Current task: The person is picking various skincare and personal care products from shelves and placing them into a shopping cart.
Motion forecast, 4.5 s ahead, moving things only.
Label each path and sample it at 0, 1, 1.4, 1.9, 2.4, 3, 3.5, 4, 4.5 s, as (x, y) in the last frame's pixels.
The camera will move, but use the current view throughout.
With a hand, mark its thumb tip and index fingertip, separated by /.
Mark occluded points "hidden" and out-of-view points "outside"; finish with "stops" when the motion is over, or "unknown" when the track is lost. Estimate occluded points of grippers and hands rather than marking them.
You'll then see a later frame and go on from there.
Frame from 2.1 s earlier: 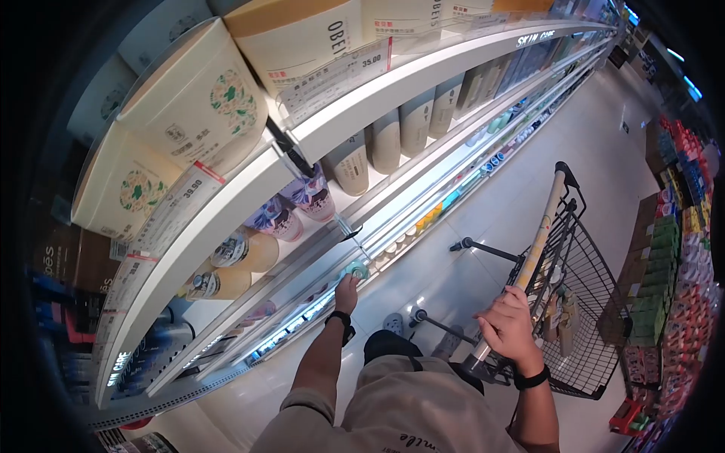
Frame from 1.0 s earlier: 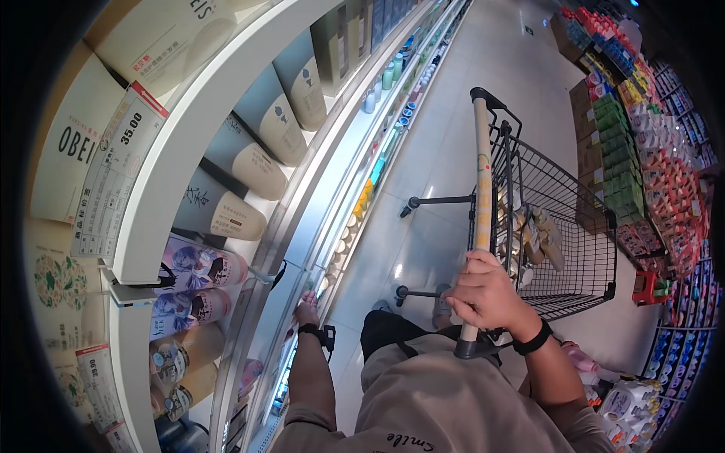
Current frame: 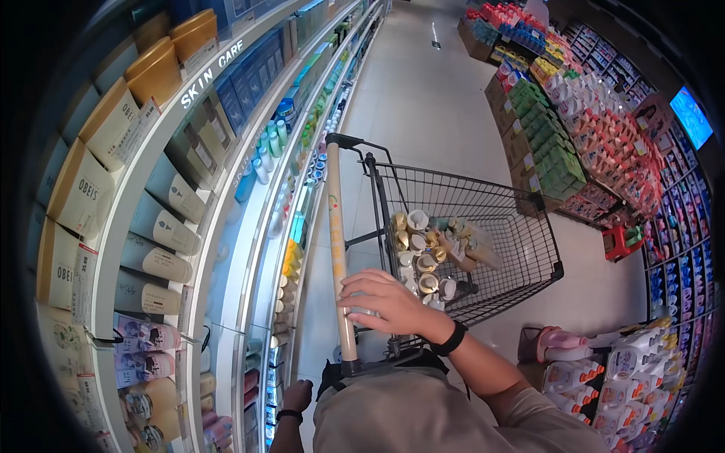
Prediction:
black wire shopping cart: (442, 243) (450, 250) (442, 233) (438, 208) (438, 196) (436, 198) (441, 192) (433, 207) (433, 207)
pale yellow pump bottle: (480, 251) (480, 251) (480, 251) (480, 251) (480, 251) (470, 224) (470, 238) (472, 241) (480, 252)
left hand: (310, 390)/(311, 389) (369, 332)/(351, 320) (353, 287)/(338, 271) (326, 214)/(315, 195) (328, 188)/(319, 170) (336, 187)/(321, 174) (330, 177)/(312, 167) (351, 300)/(349, 299) (411, 296)/(403, 286)
right hand: (352, 315)/(347, 307) (497, 292)/(497, 298) (484, 284)/(485, 292) (461, 255)/(463, 260) (469, 198)/(468, 204) (476, 191)/(478, 191) (475, 218)/(483, 210) (476, 231)/(483, 213) (488, 255)/(490, 239)

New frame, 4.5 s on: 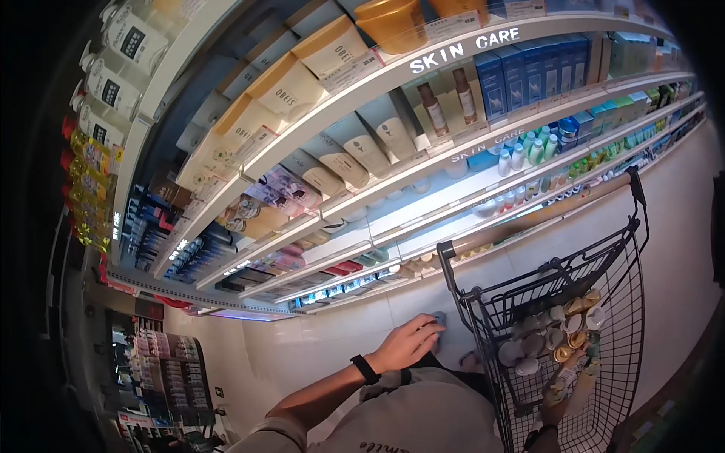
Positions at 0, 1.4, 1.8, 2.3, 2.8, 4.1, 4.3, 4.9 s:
pale yellow pump bottle: (558, 391) (479, 308) (472, 299) (480, 294) (500, 308) (468, 354) (447, 372) (450, 410)
left hand: (435, 337)/(442, 327) (382, 345)/(422, 311) (344, 309)/(401, 308) (382, 301)/(416, 284) (400, 332)/(438, 305) (418, 416)/(439, 384) (380, 438)/(403, 410) outside
right hand: (546, 400)/(564, 394) (404, 312)/(431, 271) (384, 303)/(403, 267) (401, 289)/(423, 264) (419, 308)/(445, 282) (436, 401)/(456, 364) (396, 430)/(410, 401) outside

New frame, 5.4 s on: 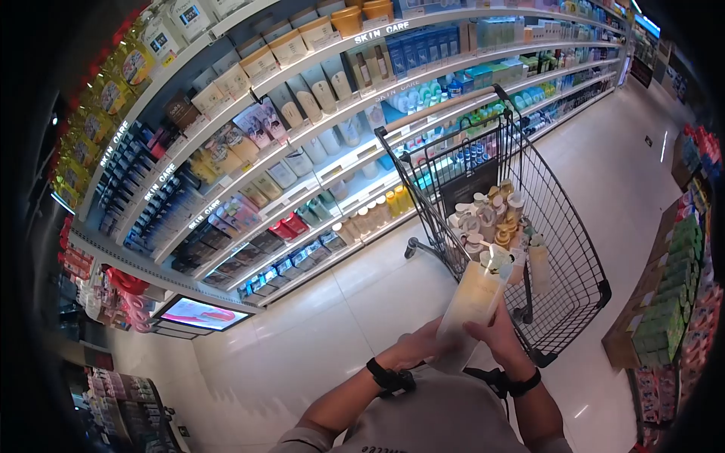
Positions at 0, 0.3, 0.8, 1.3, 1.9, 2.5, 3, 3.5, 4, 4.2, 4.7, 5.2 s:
pale yellow pump bottle: (470, 311) (499, 325) (502, 341) (495, 335) (499, 329) (497, 335) (457, 326) (396, 297) (370, 277) (372, 265) (398, 210) (461, 164)
left hand: (461, 345)/(466, 316) (489, 368)/(494, 336) (495, 385)/(495, 352) (491, 378)/(492, 344) (494, 373)/(493, 338) (491, 380)/(494, 345) (450, 364)/(457, 332) (377, 327)/(400, 304) (353, 303)/(375, 283) (357, 292)/(377, 270) (388, 246)/(400, 224) (447, 194)/(456, 183)
right hand: (465, 325)/(480, 289) (493, 350)/(506, 306) (504, 357)/(509, 320) (524, 323)/(505, 312) (525, 317)/(508, 304) (521, 324)/(507, 313) (482, 314)/(474, 298) (416, 285)/(416, 272) (387, 263)/(391, 253) (375, 257)/(387, 242) (387, 211)/(402, 190) (451, 169)/(467, 150)

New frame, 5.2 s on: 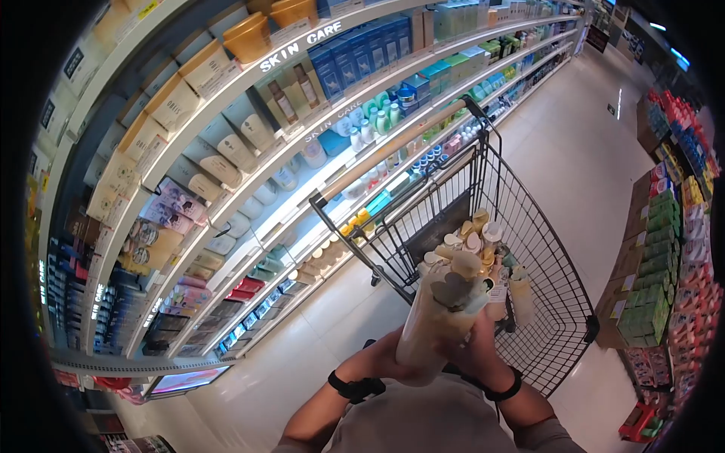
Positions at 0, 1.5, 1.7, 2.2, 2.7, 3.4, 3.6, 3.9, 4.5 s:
pale yellow pump bottle: (439, 317) (437, 270) (385, 283) (301, 306) (286, 297) (297, 245) (306, 228) (315, 212) (326, 201)
left hand: (423, 375)/(432, 328) (404, 213)/(416, 215) (353, 243)/(357, 259) (274, 307)/(267, 317) (275, 292)/(272, 303) (294, 246)/(300, 252) (304, 232)/(309, 236) (313, 218)/(314, 218) (322, 200)/(327, 205)
right hand: (428, 345)/(450, 299) (429, 285)/(445, 241) (405, 307)/(400, 261) (324, 326)/(303, 290) (310, 305)/(300, 278) (419, 285)/(423, 278) (432, 295)/(433, 297) (430, 287)/(430, 291) (434, 283)/(433, 289)

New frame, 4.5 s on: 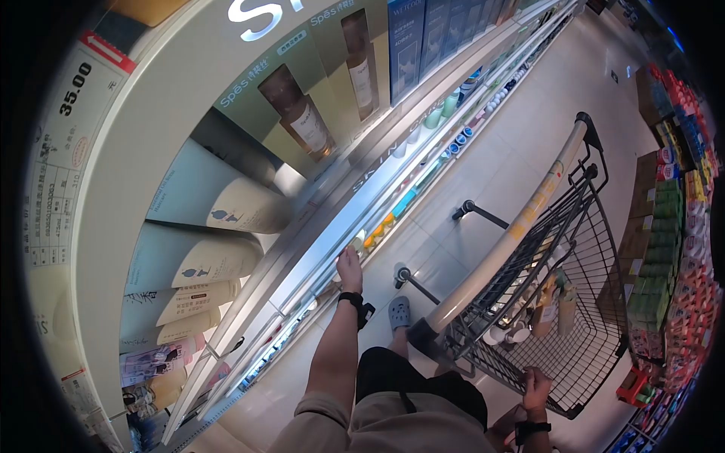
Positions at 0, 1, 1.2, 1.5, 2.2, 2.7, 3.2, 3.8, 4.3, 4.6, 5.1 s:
pale yellow pump bottle: (355, 246) (357, 243) (358, 240) (362, 237) (370, 227) (365, 232) hidden hidden hidden (355, 223) (355, 223)
left hand: (348, 247)/(356, 251) (351, 247)/(356, 246) (350, 243)/(355, 241) (354, 238)/(360, 237) (369, 223)/(369, 221) (364, 228)/(366, 226) (365, 225)/(363, 228) (317, 244)/(321, 233) (357, 220)/(350, 216) (375, 230)/(362, 225) (388, 338)/(386, 332)
right hand: (532, 371)/(526, 371) (533, 364)/(527, 366) (532, 363)/(525, 366) (531, 363)/(524, 366) (533, 358)/(526, 363) (532, 359)/(525, 363) (531, 359)/(524, 364) (533, 352)/(526, 358) (532, 352)/(526, 357) (539, 348)/(534, 350) (553, 348)/(551, 347)

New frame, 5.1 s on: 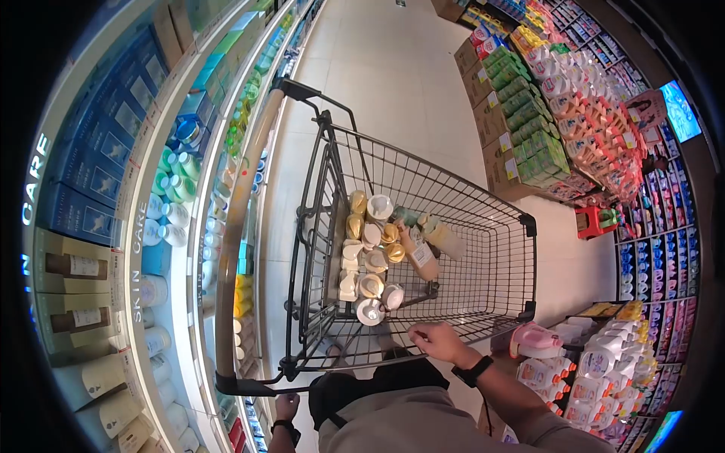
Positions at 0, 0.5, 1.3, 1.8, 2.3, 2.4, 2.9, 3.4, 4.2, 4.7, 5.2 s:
pale yellow pump bottle: (445, 240) (445, 240) (457, 251) (471, 248) (496, 301) (487, 334) (466, 394) (449, 414) (400, 438) outside (258, 406)
left hand: (297, 395)/(295, 390) (338, 425)/(334, 420) outside outside/(405, 452) (525, 419)/(510, 414) (543, 420)/(520, 415) (535, 445)/(500, 452) outside outside outside (248, 432)/(249, 430)
right hand: (414, 333)/(415, 330) (465, 271)/(465, 264) (465, 263)/(469, 245) (475, 275)/(483, 248) (520, 373)/(525, 324) (517, 405)/(521, 363) (504, 452)/(493, 427) (504, 444)/(484, 438) outside (459, 403)/(446, 383) (459, 379)/(453, 373)

